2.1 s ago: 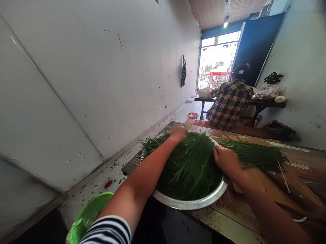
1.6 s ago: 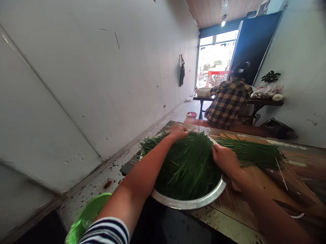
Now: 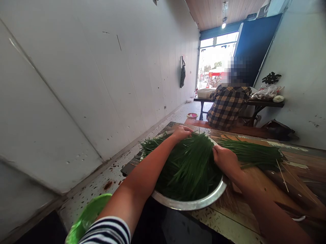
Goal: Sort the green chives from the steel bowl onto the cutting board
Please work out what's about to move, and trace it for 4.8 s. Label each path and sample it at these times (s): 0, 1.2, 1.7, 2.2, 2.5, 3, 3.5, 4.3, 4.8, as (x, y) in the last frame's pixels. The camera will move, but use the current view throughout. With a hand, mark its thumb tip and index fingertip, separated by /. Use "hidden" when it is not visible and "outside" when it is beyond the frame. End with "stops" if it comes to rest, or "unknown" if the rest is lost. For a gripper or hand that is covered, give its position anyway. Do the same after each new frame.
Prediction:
skewered bunch of green chives: (199, 160) (211, 143) (242, 153) (248, 154) stops
thin bamboo skewer: hidden hidden hidden hidden hidden hidden (257, 177) (201, 136) (196, 140)
left hand: (191, 133)/(193, 132) (215, 145)/(215, 146) (209, 149)/(206, 150) (195, 148)/(194, 147) (193, 143)/(190, 141) (192, 138)/(193, 138) (196, 132)/(194, 130) (195, 132)/(196, 128) (188, 131)/(187, 131)
right hand: (214, 149)/(214, 152) (236, 132)/(232, 130) (273, 156)/(272, 159) (246, 177)/(248, 181) (224, 178)/(225, 181) (242, 188)/(247, 198) (254, 181)/(251, 181) (205, 145)/(201, 142) (203, 150)/(198, 146)

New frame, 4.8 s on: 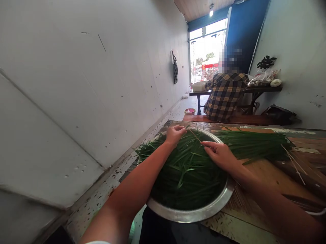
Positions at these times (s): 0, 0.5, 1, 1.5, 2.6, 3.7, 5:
left hand: (186, 129)/(186, 129) (186, 130)/(186, 130) (187, 131)/(187, 130) (199, 138)/(199, 138) (188, 134)/(187, 132) (199, 141)/(202, 141) (185, 131)/(187, 131)
right hand: (205, 147)/(199, 144) (206, 147)/(199, 144) (205, 148)/(199, 144) (206, 145)/(202, 148) (205, 149)/(202, 153) (207, 145)/(204, 151) (205, 148)/(203, 154)

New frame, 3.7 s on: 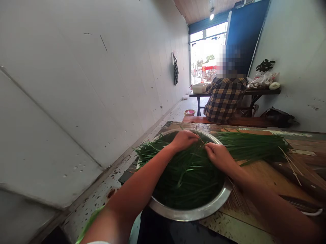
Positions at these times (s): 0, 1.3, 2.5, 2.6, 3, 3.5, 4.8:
left hand: (199, 141)/(201, 142) (185, 132)/(187, 132) (185, 133)/(188, 132) (186, 134)/(189, 132) (196, 138)/(196, 138) (191, 139)/(191, 140) (185, 134)/(188, 131)

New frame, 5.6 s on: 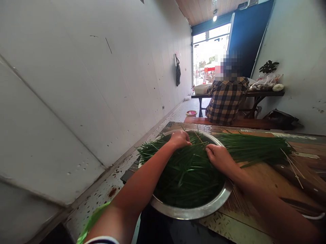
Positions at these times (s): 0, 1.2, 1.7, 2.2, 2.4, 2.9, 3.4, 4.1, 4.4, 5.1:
left hand: (190, 145)/(189, 144) (188, 134)/(187, 134) (189, 135)/(187, 134) (189, 134)/(188, 135) (190, 133)/(188, 135) (188, 134)/(188, 135) (186, 135)/(187, 134) (187, 135)/(188, 133) (187, 134)/(188, 133) (193, 137)/(192, 138)

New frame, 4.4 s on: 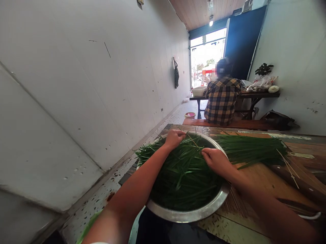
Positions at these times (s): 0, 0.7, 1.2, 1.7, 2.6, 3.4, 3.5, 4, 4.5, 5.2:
thin bamboo skewer: (194, 142) (201, 139) (198, 142) (198, 141) (197, 141) (198, 141) (198, 141) (196, 141) stops
left hand: (185, 136)/(186, 135) (191, 139)/(190, 139) (191, 143)/(190, 142) (188, 135)/(189, 138) (186, 136)/(189, 134) (188, 145)/(188, 143) (188, 145)/(188, 142) (185, 138)/(185, 138) stops
right hand: (202, 152)/(201, 159) (206, 148)/(204, 151) (205, 151)/(204, 157) stops

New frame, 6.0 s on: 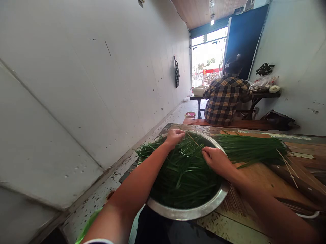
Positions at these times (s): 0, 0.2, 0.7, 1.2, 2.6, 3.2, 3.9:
thin bamboo skewer: (194, 140) (194, 140) (194, 141) (200, 144) (196, 140) stops
left hand: (186, 133)/(186, 134) (186, 134)/(186, 135) (186, 134)/(187, 134) (196, 143)/(197, 143) (187, 136)/(188, 134) (190, 139)/(191, 137) (190, 134)/(189, 135)

